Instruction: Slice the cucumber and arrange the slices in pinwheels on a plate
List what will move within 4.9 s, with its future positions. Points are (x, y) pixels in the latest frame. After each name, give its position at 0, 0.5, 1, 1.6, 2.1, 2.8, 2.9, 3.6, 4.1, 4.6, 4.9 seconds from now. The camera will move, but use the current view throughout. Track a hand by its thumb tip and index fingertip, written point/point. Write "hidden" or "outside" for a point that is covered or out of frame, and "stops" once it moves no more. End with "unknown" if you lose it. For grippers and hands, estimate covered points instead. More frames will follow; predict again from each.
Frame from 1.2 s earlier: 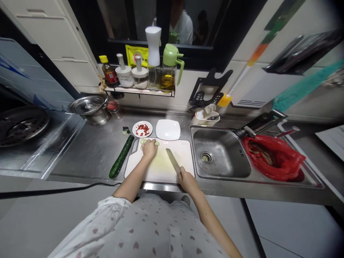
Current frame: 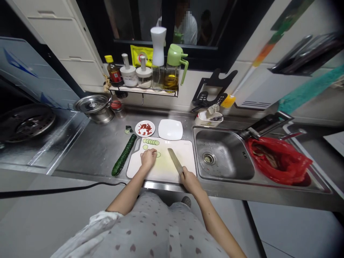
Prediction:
kitchen knife: (176, 161) (169, 166) (168, 166) (166, 166) (166, 165) (166, 163) (166, 162) (168, 160) (175, 169) (183, 160) (182, 159)
right hand: (182, 173)/(182, 172) (177, 176)/(176, 175) (176, 176)/(175, 175) (176, 179)/(173, 175) (176, 178)/(173, 174) (176, 174)/(172, 171) (177, 173)/(173, 170) (180, 167)/(176, 166) (185, 178)/(183, 177) (186, 171)/(187, 171) (185, 170)/(186, 170)

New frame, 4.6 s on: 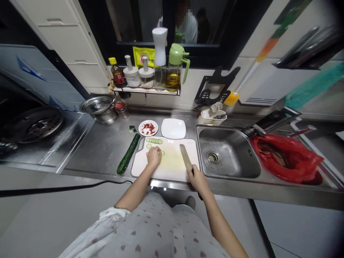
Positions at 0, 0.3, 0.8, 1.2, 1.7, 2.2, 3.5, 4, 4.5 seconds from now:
kitchen knife: (187, 158) (186, 158) (185, 157) (185, 157) (185, 158) (185, 157) (184, 158) (175, 165) (173, 166)
cucumber slice: (162, 153) (162, 153) (150, 148) (149, 146) (148, 145) hidden (149, 147) stops
cucumber slice: (160, 142) (160, 142) (160, 142) (160, 142) (160, 142) (160, 142) (163, 153) stops
left hand: (160, 152)/(160, 152) (161, 153)/(160, 153) (149, 148)/(148, 148) (146, 147)/(147, 147) (149, 146)/(149, 145) (158, 143)/(158, 140) (159, 153)/(161, 151) stops
right hand: (189, 169)/(191, 169) (189, 169)/(190, 169) (189, 169)/(190, 169) (190, 169)/(190, 169) (189, 169)/(189, 168) (189, 169)/(189, 168) (190, 170)/(189, 168) (183, 176)/(183, 176) (182, 177)/(181, 176)

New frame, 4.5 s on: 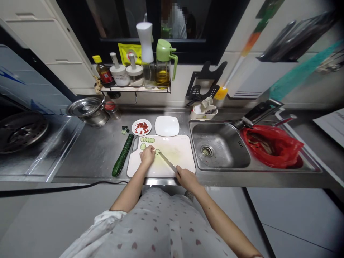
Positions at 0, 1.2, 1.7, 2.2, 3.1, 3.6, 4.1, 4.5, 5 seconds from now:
kitchen knife: (169, 163) (168, 162) (167, 161) (166, 160) (166, 158) (172, 162) (178, 155) stops
right hand: (178, 173)/(177, 172) (177, 174)/(174, 171) (176, 172)/(173, 169) (176, 171)/(172, 167) (179, 166)/(175, 163) (180, 173)/(180, 171) (182, 166)/(182, 166) stops

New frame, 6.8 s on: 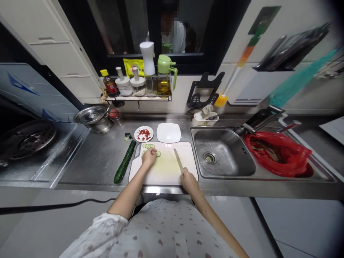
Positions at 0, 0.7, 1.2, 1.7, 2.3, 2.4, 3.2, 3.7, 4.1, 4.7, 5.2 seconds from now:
kitchen knife: (179, 161) (170, 167) (169, 170) (168, 169) (167, 169) (167, 169) (168, 166) (168, 165) (178, 159) (184, 158) (183, 158)
cucumber slice: (158, 153) (159, 158) (159, 159) (160, 159) (159, 159) (159, 159) (160, 158) (160, 158) (159, 159) (159, 159) (156, 160)
left hand: (155, 154)/(156, 152) (156, 158)/(157, 156) (156, 157)/(157, 156) (155, 157)/(156, 156) (156, 157)/(156, 156) (156, 157)/(156, 156) (155, 157)/(156, 156) (155, 157)/(156, 156) (155, 157)/(156, 156) (159, 159)/(158, 158) (156, 160)/(153, 161)
right hand: (185, 175)/(183, 174) (180, 179)/(178, 178) (178, 182)/(176, 180) (177, 183)/(174, 179) (176, 181)/(173, 178) (176, 181)/(173, 178) (180, 174)/(176, 172) (183, 171)/(178, 170) (186, 170)/(186, 169) stops

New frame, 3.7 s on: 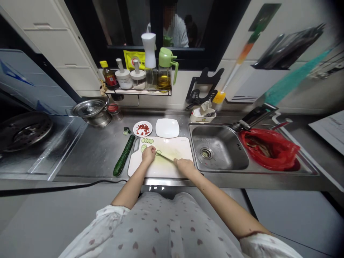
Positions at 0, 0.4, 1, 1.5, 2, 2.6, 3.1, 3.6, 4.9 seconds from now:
kitchen knife: (167, 158) (177, 153) (182, 152) (181, 152) (181, 152) (181, 152) (180, 152) (181, 152) (168, 161)
cucumber slice: (159, 152) (158, 153) (158, 153) (155, 154) (143, 151) (143, 148) hidden hidden (143, 151)
cucumber slice: (151, 141) (151, 141) (151, 141) (151, 141) (151, 141) (151, 141) (151, 141) (151, 141) (159, 152)
left hand: (154, 151)/(155, 150) (154, 151)/(155, 150) (158, 153)/(157, 152) (155, 154)/(153, 155) (141, 152)/(140, 150) (145, 147)/(145, 146) (150, 143)/(150, 139) (150, 143)/(150, 139) (154, 152)/(155, 150)
right hand: (181, 164)/(176, 163) (184, 163)/(184, 163) (185, 161)/(187, 162) (185, 163)/(185, 162) (185, 163)/(186, 162) (186, 164)/(185, 162) (186, 164)/(185, 162) (186, 164)/(185, 163) (177, 172)/(176, 170)

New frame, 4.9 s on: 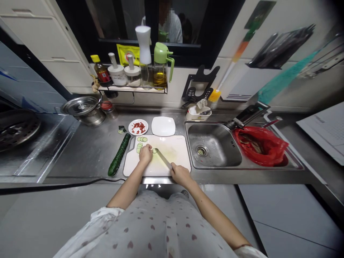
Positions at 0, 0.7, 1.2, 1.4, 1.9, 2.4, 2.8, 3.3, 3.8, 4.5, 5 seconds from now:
kitchen knife: (164, 159) (164, 161) (163, 160) (163, 159) (162, 158) (162, 156) (163, 155) (168, 157) (176, 151) stops
cucumber slice: (155, 150) (155, 151) (155, 151) (155, 151) (155, 151) (154, 151) (155, 150) (155, 150) (155, 150) (157, 152) (142, 153)
left hand: (150, 150)/(151, 148) (151, 150)/(152, 149) (150, 150)/(152, 150) (150, 150)/(152, 150) (151, 150)/(152, 149) (151, 150)/(152, 149) (151, 150)/(152, 150) (151, 150)/(153, 150) (151, 150)/(153, 149) (155, 152)/(155, 152) (142, 153)/(140, 154)
right hand: (173, 170)/(172, 168) (173, 172)/(171, 170) (172, 172)/(170, 169) (172, 171)/(169, 168) (171, 169)/(168, 166) (173, 165)/(169, 163) (175, 162)/(170, 160) (177, 167)/(176, 166) (181, 161)/(180, 161) stops

